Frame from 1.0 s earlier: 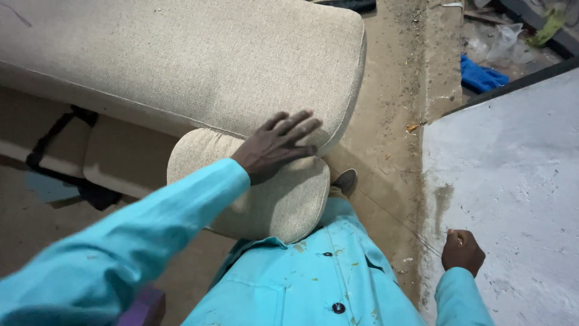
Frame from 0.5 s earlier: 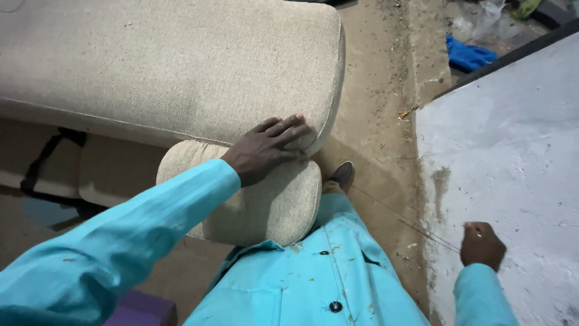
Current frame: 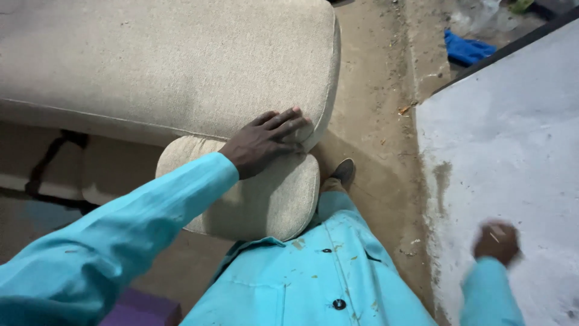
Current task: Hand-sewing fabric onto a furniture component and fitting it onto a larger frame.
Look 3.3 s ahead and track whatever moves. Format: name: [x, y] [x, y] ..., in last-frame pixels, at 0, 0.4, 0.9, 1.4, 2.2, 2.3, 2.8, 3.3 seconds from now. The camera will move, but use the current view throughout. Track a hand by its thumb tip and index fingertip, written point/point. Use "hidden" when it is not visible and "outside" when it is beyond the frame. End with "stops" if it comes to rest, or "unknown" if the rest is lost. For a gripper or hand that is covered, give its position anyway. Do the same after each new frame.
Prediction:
dark sewing thread with needle: hidden hidden hidden hidden [359, 161] [342, 159] [226, 176] [209, 160]
left hand: [282, 155]/[303, 152] [274, 153]/[301, 153] [268, 154]/[299, 152] [269, 152]/[300, 150] [326, 170]/[325, 147] [322, 171]/[322, 168] [186, 177]/[197, 193] [126, 154]/[138, 156]
right hand: [483, 229]/[475, 228] [312, 160]/[320, 145] [323, 165]/[324, 155] [324, 160]/[321, 159] [372, 159]/[373, 162] [364, 151]/[362, 151] [270, 69]/[263, 68] [239, 92]/[244, 97]

